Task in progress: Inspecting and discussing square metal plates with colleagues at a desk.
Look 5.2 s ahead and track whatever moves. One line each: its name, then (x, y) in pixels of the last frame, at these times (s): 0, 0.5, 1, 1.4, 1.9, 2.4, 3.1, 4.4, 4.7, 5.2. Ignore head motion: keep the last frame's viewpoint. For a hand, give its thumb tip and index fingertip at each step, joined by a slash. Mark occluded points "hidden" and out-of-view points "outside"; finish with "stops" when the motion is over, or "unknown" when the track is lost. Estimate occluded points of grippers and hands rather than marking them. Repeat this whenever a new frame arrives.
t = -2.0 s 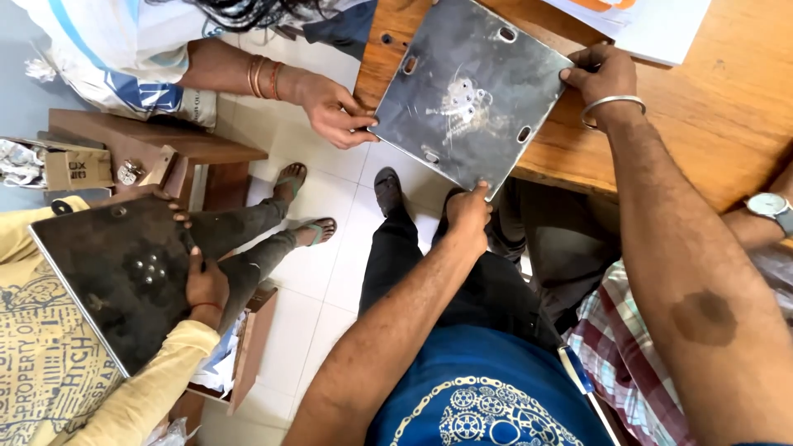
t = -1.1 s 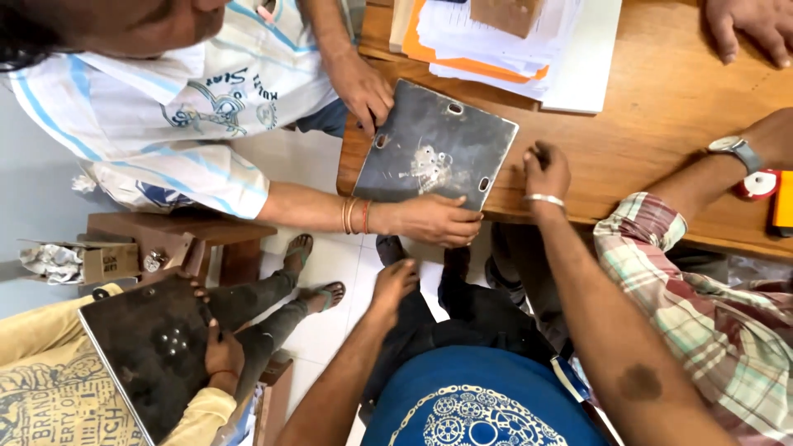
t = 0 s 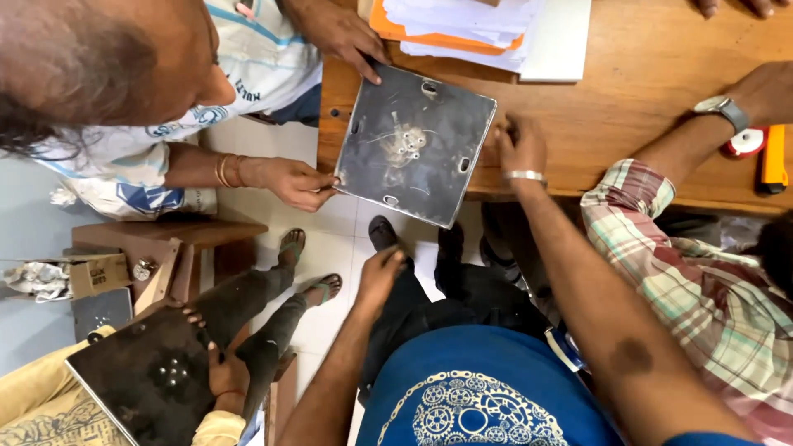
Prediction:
square metal plate with scratched centre: (415, 145) (411, 133) (412, 134) (405, 132) (406, 130) (410, 132) (410, 133) (411, 141) (415, 143) (417, 145)
left hand: (399, 253)/(398, 246) (444, 224)/(445, 218) (444, 222)/(447, 218) (444, 223)/(448, 220) (442, 221)/(447, 220) (437, 229)/(442, 228) (435, 247)/(439, 254) (438, 229)/(445, 230) (445, 224)/(451, 225) (446, 225)/(453, 226)
right hand: (497, 130)/(507, 114) (485, 105)/(491, 94) (484, 102)/(491, 91) (488, 99)/(487, 92) (486, 100)/(487, 92) (487, 107)/(488, 98) (484, 109)/(484, 101) (489, 108)/(490, 100) (494, 106)/(495, 99) (495, 106)/(497, 100)

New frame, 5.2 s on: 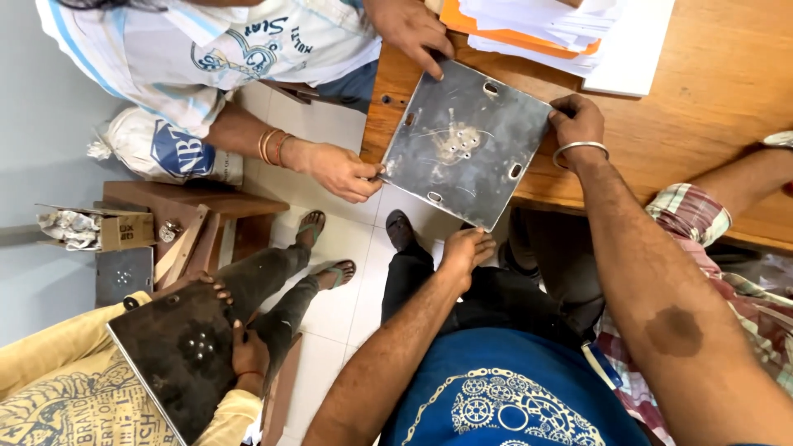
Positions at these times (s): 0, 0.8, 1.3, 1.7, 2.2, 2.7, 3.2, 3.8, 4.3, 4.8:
square metal plate with scratched centre: (466, 141) (468, 142) (466, 150) (466, 150) (466, 150) (466, 150) (466, 150) (484, 163) (493, 162) (492, 164)
left hand: (481, 229)/(487, 230) (478, 231)/(482, 231) (428, 253)/(431, 252) (428, 247)/(434, 243) (406, 254)/(413, 249) (408, 247)/(416, 243) (406, 241)/(412, 238) (362, 246)/(360, 242) (354, 252)/(350, 246) (358, 254)/(354, 248)
right hand: (553, 111)/(555, 104) (551, 110)/(556, 97) (560, 133)/(571, 119) (566, 123)/(574, 112) (558, 144)/(562, 139) (541, 161)/(553, 151) (551, 168)/(559, 155) (518, 243)/(517, 237) (523, 236)/(525, 239) (524, 239)/(526, 239)

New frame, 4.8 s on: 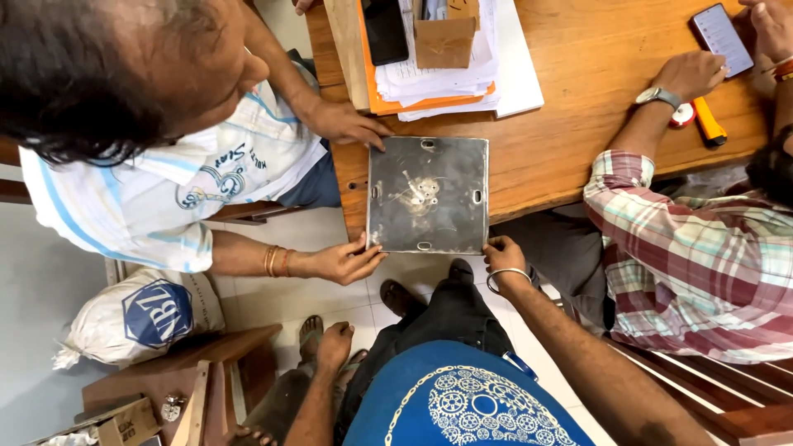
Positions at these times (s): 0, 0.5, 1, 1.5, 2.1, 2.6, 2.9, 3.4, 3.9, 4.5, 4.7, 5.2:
square metal plate with scratched centre: (428, 195) (431, 193) (428, 194) (414, 203) (413, 216) (412, 218) (413, 215) (422, 213) (427, 203) (415, 208) stops
left hand: (351, 325)/(346, 322) (352, 325)/(347, 322) (367, 329)/(362, 326) (431, 292)/(433, 295) (434, 271)/(442, 276) (434, 271)/(441, 275) (435, 268)/(441, 275) (422, 308)/(424, 309) (401, 338)/(404, 337) (422, 303)/(425, 299) (426, 259)/(436, 243) (419, 337)/(413, 332)
right hand: (483, 245)/(485, 244) (487, 243)/(491, 240) (488, 224)/(494, 219) (458, 160)/(460, 151) (458, 160)/(459, 154) (456, 161)/(458, 156) (458, 158)/(464, 155) (473, 157)/(473, 151) (476, 148)/(477, 143) (470, 155)/(470, 148) stops

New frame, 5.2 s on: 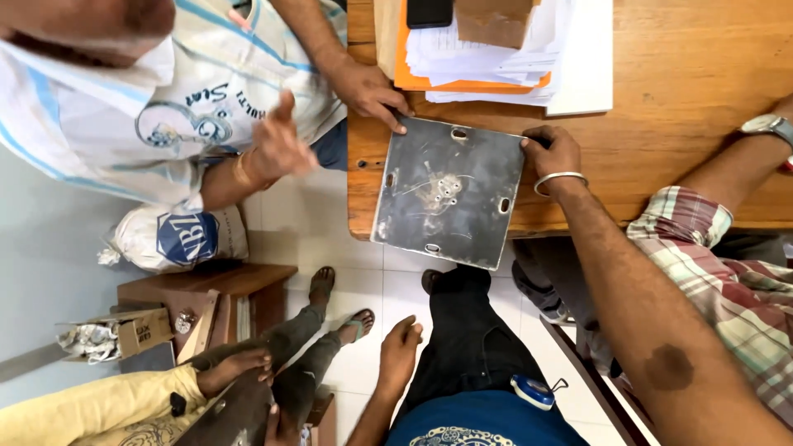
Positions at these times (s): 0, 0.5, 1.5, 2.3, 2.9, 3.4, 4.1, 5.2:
left hand: (420, 326)/(417, 317) (422, 311)/(420, 301) (455, 293)/(456, 288) (475, 285)/(469, 278) (434, 310)/(434, 309) (413, 327)/(414, 323) (376, 297)/(392, 288) (404, 328)/(396, 319)
right hand: (524, 141)/(527, 134) (534, 139)/(536, 136) (560, 132)/(572, 149) (561, 130)/(573, 147) (568, 129)/(578, 146) (576, 133)/(585, 147) (560, 132)/(569, 142) (552, 129)/(560, 140)

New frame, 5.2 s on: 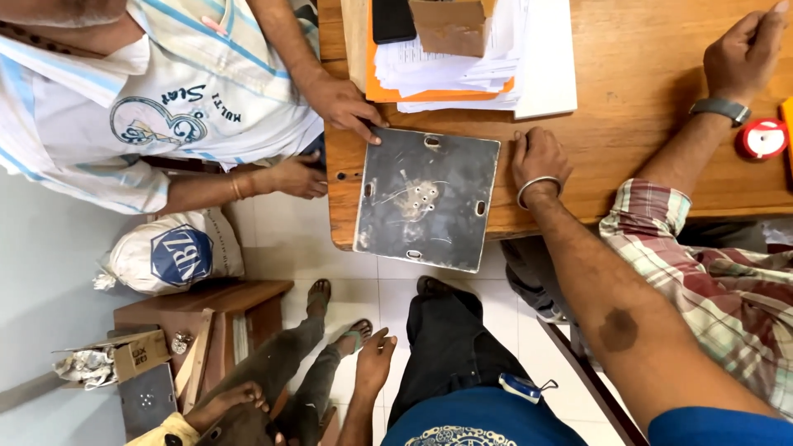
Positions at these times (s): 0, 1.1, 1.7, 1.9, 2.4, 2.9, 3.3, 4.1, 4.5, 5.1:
square blue-grey metal plate: hidden hidden hidden hidden (445, 221) (445, 221) (418, 235) (404, 204) (412, 180) (424, 165)
left hand: (393, 340)/(385, 331) (372, 356)/(364, 347) (382, 338)/(375, 331) (383, 338)/(376, 329) (382, 338)/(374, 329) (378, 339)/(371, 330) (381, 340)/(375, 333) (421, 258)/(418, 256) (385, 227)/(368, 211) (378, 248)/(364, 217)
right hand: (520, 133)/(530, 144) (519, 133)/(529, 144) (510, 148)/(511, 133) (510, 151)/(509, 135) (513, 151)/(511, 135) (514, 154)/(512, 140) (499, 164)/(507, 142) (511, 204)/(525, 195) (470, 264)/(492, 250) (472, 264)/(491, 244)

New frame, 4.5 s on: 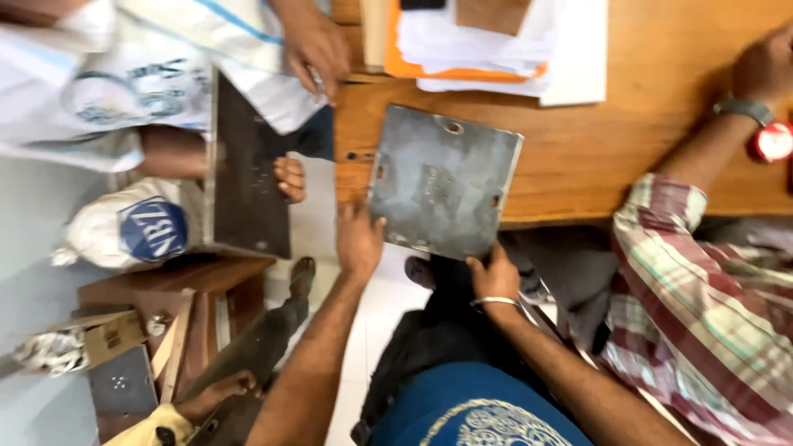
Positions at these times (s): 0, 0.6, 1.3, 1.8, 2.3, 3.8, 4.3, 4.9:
square blue-grey metal plate: (442, 183) (451, 163) (439, 163) (444, 129) (462, 99) (448, 119) (430, 163) (433, 167)
left hand: (384, 219)/(366, 200) (377, 241)/(362, 207) (377, 229)/(364, 212) (393, 155)/(374, 141) (399, 146)/(382, 132) (405, 120)/(382, 105) (378, 218)/(359, 198) (377, 222)/(353, 198)
right hand: (471, 259)/(493, 244) (474, 259)/(495, 239) (478, 256)/(496, 246) (506, 199)/(519, 193) (509, 179)/(519, 177) (520, 160)/(530, 156) (471, 250)/(488, 244) (471, 250)/(488, 248)

